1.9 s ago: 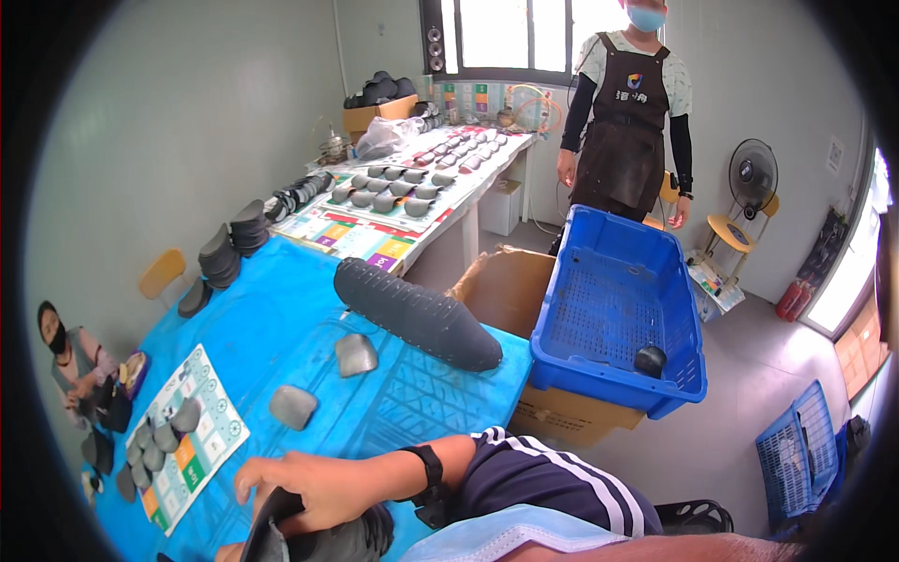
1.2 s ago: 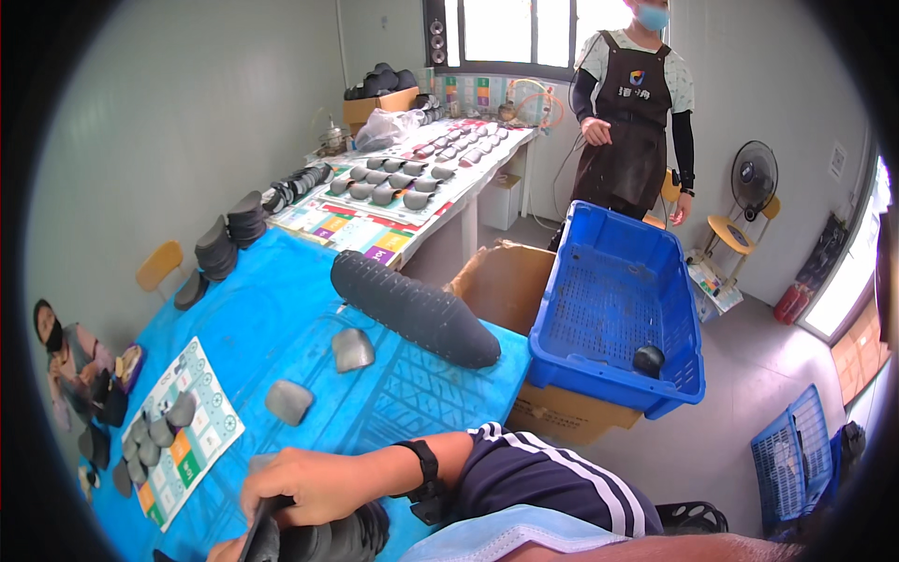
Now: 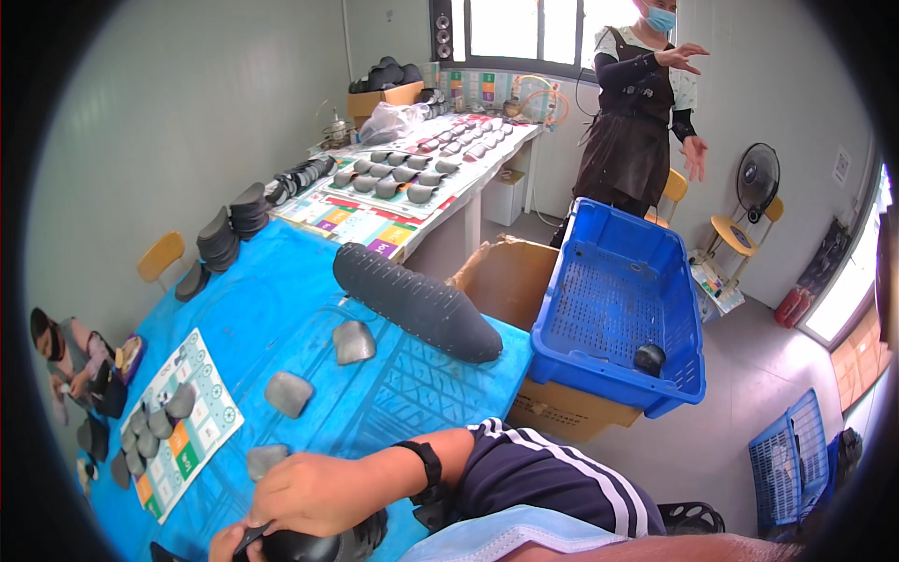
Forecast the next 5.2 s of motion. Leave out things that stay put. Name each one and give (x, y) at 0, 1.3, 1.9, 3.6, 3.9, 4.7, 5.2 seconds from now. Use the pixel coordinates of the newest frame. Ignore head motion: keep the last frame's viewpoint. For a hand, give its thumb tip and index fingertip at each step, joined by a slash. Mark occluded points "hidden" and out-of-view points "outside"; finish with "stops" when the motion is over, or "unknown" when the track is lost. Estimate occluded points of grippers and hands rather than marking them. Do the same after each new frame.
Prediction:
black curved shoe toe piece: (250, 541) (234, 529) (217, 558) hidden hidden (500, 308) (480, 317)
left hand: (259, 542)/(254, 537) (240, 558)/(149, 546) outside/(186, 548) unknown
right hand: (282, 525)/(264, 513) (281, 527)/(236, 499) outside/(227, 552) (285, 520)/(242, 495) outside (489, 327)/(521, 266) (474, 344)/(491, 290)

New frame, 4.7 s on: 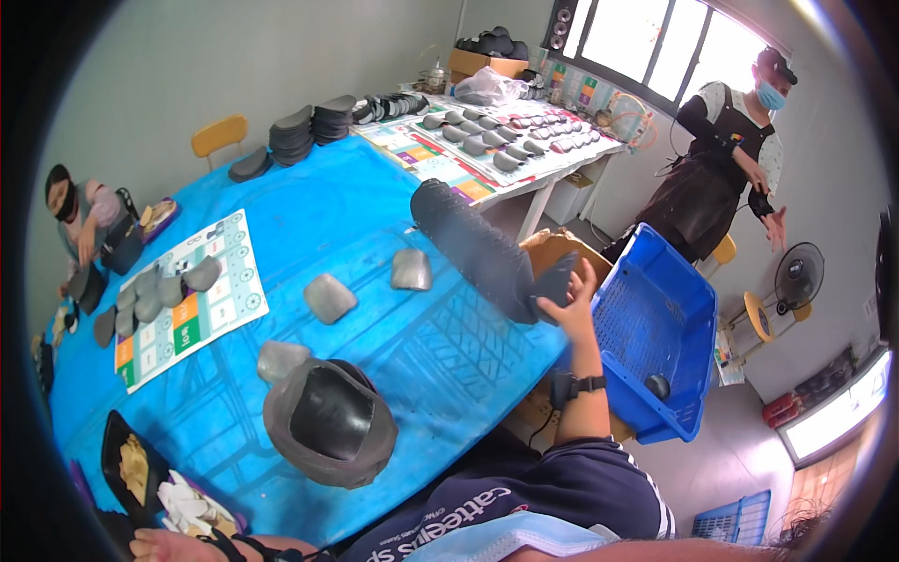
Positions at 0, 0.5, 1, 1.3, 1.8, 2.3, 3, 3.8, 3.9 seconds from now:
black curved shoe toe piece: (553, 285) (534, 286) (519, 289) (517, 292) hidden hidden hidden hidden hidden
white crescent-shaped adhesive strip: hidden hidden hidden hidden (230, 485) (267, 452) (241, 430) stops
right hand: (538, 299)/(582, 255) (520, 309)/(552, 266) (507, 309)/(537, 271) (502, 311)/(538, 267) (325, 524)/(279, 507) (299, 444)/(292, 434) (289, 484)/(242, 478) (304, 491)/(233, 459) (302, 489)/(232, 456)

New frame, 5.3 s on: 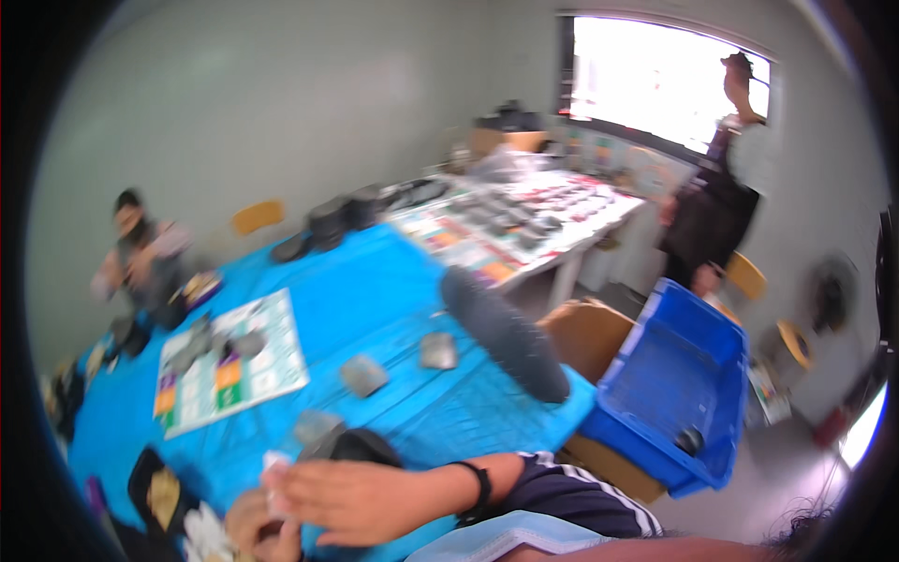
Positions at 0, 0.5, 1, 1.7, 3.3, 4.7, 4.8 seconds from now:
white crescent-shaped adhesive strip: (277, 478) (295, 472) (275, 460) (279, 447) (289, 486) (363, 357) (358, 373)
left hand: (297, 510)/(282, 494) (307, 500)/(296, 494) (296, 509)/(292, 505) (281, 486)/(273, 479) (256, 526)/(244, 514) (162, 492)/(158, 482) (162, 478)/(152, 464)
right hand: (326, 529)/(278, 491) (338, 523)/(289, 482) (326, 505)/(276, 485) (323, 506)/(279, 471) (342, 487)/(337, 483) (402, 376)/(412, 350) (392, 389)/(398, 365)

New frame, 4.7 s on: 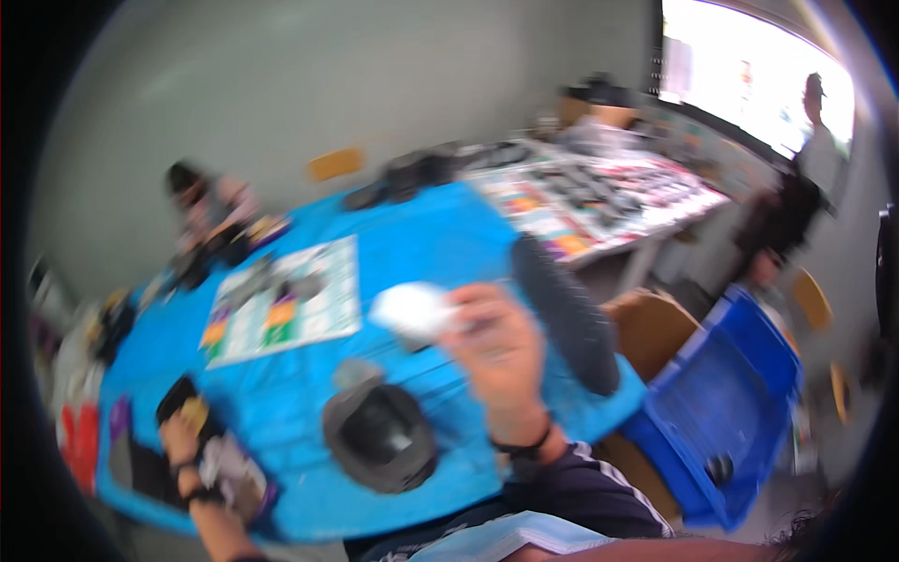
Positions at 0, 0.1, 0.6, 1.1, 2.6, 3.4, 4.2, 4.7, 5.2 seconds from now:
white crescent-shaped adhesive strip: (413, 311) (404, 326) (317, 433) (345, 438) (385, 373) (402, 361) (369, 388) (368, 362) (407, 383)
dark shoe toe piece with glossy black center: (382, 429) (382, 429) (382, 429) (382, 429) (382, 429) (382, 440) (363, 423) (357, 393) (376, 404)
left hand: (189, 416)/(188, 407) (192, 403)/(184, 389) (300, 441)/(281, 408) (275, 414)/(232, 383) (370, 469)/(350, 469) (329, 455)/(321, 429) (341, 423)/(305, 385) (394, 467)/(404, 469) (199, 547)/outside
right hand: (452, 337)/(466, 311) (437, 350)/(448, 324) (372, 445)/(356, 435) (398, 410)/(400, 408) (413, 382)/(418, 382) (427, 378)/(432, 374) (394, 407)/(400, 401) (391, 384)/(398, 377) (421, 402)/(430, 400)

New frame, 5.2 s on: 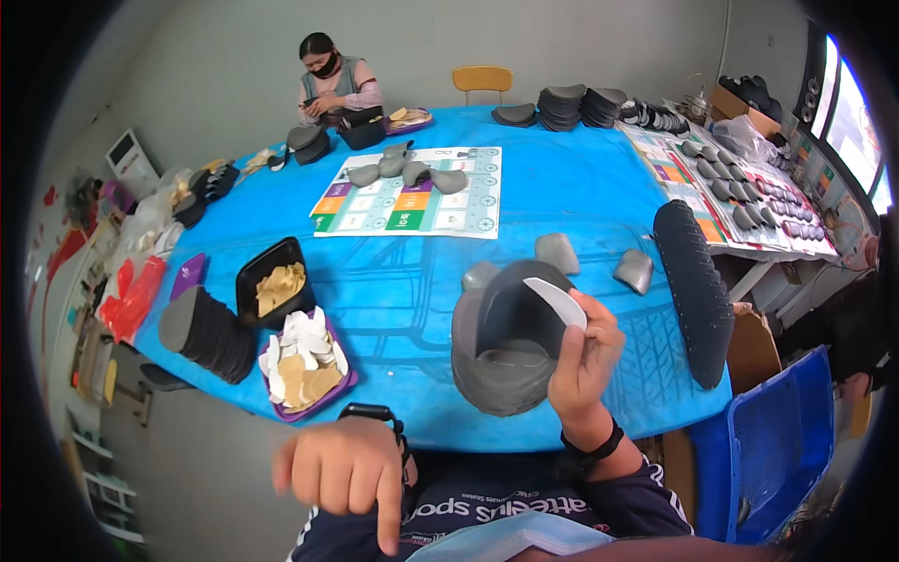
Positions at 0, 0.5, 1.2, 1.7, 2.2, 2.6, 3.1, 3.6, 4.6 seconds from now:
white crescent-shaped adhesive strip: (558, 301) (503, 322) (506, 298) (514, 295) (536, 274) (544, 283) (503, 297) (508, 293) (531, 311)
dark shoe toe piece with glossy black center: (520, 315) (507, 341) (513, 324) (518, 324) (518, 312) (522, 312) (506, 329) (513, 322) (530, 328)
left hand: (258, 447)/(318, 489) (487, 325)/(476, 280) (468, 296)/(465, 284) (475, 304)/(451, 277) (303, 354)/(371, 284) (484, 300)/(479, 261) (463, 298)/(461, 288) (469, 303)/(463, 299) (497, 311)/(486, 310)
right hand: (567, 324)/(577, 324) (533, 338)/(546, 332) (541, 318)/(551, 316) (541, 312)/(553, 310) (561, 295)/(571, 296) (566, 306)/(575, 305) (534, 319)/(543, 317) (539, 309)/(547, 305) (563, 316)/(574, 314)

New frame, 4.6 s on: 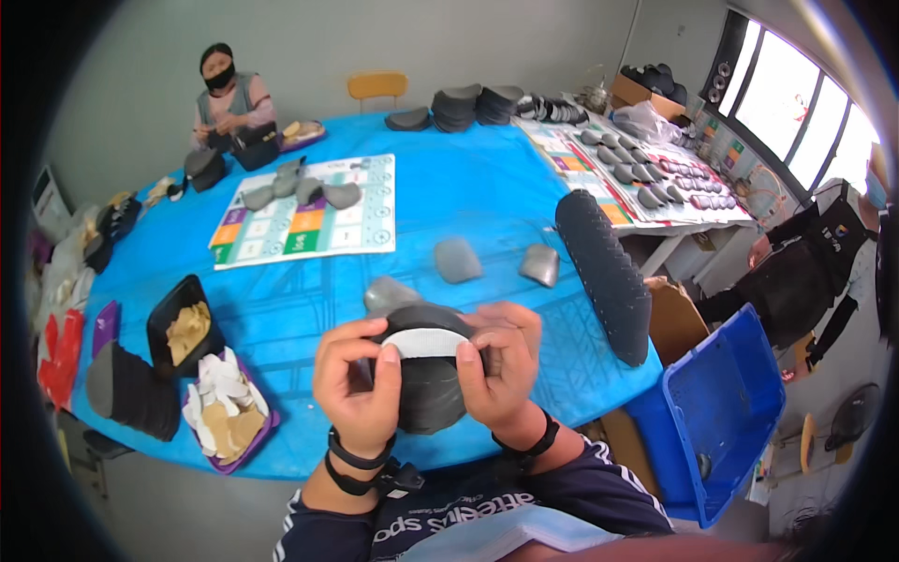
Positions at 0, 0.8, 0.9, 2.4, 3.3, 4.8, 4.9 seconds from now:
white crescent-shaped adhesive strip: (424, 341) (390, 330) (394, 334) (400, 330) (388, 331) (401, 357) (403, 357)
dark shoe toe piece with glossy black center: (426, 360) (393, 360) (397, 363) (404, 356) (392, 360) (415, 375) (419, 375)
left hand: (390, 347)/(378, 348) (378, 353)/(367, 355) (377, 354)/(368, 356) (371, 343)/(359, 354) (363, 343)/(352, 354) (401, 360)/(381, 334) (404, 359)/(388, 328)
right hand: (458, 339)/(469, 336) (420, 344)/(430, 337) (420, 345)/(431, 338) (425, 338)/(439, 334) (418, 340)/(429, 338) (430, 350)/(442, 337) (431, 353)/(440, 339)

